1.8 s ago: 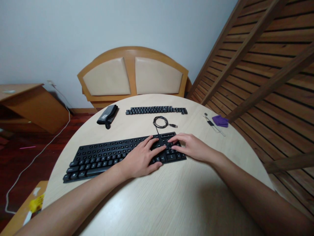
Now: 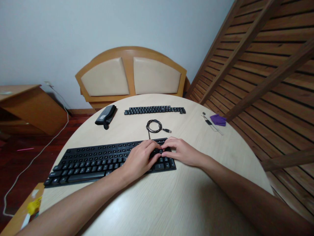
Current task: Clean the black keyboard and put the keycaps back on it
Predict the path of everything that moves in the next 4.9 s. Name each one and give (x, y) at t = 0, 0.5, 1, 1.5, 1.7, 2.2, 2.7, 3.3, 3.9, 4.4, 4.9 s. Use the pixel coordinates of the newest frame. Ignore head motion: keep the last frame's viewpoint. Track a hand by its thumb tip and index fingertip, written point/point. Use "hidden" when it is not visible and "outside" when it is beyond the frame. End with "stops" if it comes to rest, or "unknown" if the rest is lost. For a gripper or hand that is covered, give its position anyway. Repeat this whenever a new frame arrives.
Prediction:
right hand: (161, 155)/(159, 152) (166, 148)/(160, 150) (166, 149)/(161, 145) (165, 151)/(160, 149) (164, 150)/(160, 150) (165, 150)/(161, 150) (165, 150)/(161, 150) (164, 151)/(161, 151) (162, 154)/(161, 153) stops

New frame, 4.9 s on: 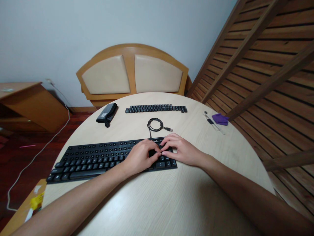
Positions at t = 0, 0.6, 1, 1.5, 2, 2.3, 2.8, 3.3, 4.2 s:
small black keycap: (183, 111) (183, 111) (183, 111) (183, 111) (183, 111) (183, 112) (177, 128) (164, 149) (164, 151)
left hand: (159, 154)/(160, 155) (159, 154)/(159, 155) (159, 154)/(158, 157) (160, 152)/(160, 150) (161, 155)/(161, 142) (161, 154)/(161, 143) (161, 154)/(161, 142) (161, 151)/(163, 147) (161, 153)/(162, 153)
right hand: (163, 153)/(162, 153) (163, 154)/(161, 153) (163, 154)/(161, 154) (177, 131)/(175, 132) (181, 117)/(183, 110) (182, 115)/(184, 111) (178, 129)/(177, 128) (166, 150)/(164, 148) (167, 152)/(163, 149)

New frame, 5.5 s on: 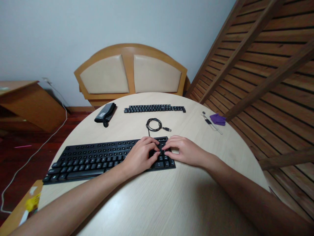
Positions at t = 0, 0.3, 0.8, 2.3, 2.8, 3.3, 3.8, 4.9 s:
right hand: (165, 153)/(162, 151) (166, 153)/(163, 153) (165, 153)/(164, 154) (165, 153)/(162, 153) (165, 152)/(163, 154) (166, 152)/(163, 153) (166, 153)/(163, 152) (182, 115)/(185, 109)

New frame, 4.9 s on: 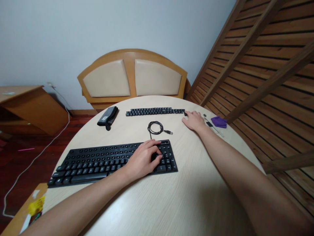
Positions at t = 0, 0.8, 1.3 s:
long black keycap: (185, 114) (176, 141) (173, 148)
right hand: (183, 118)/(186, 112) (178, 144)/(176, 141) (175, 153)/(169, 146)

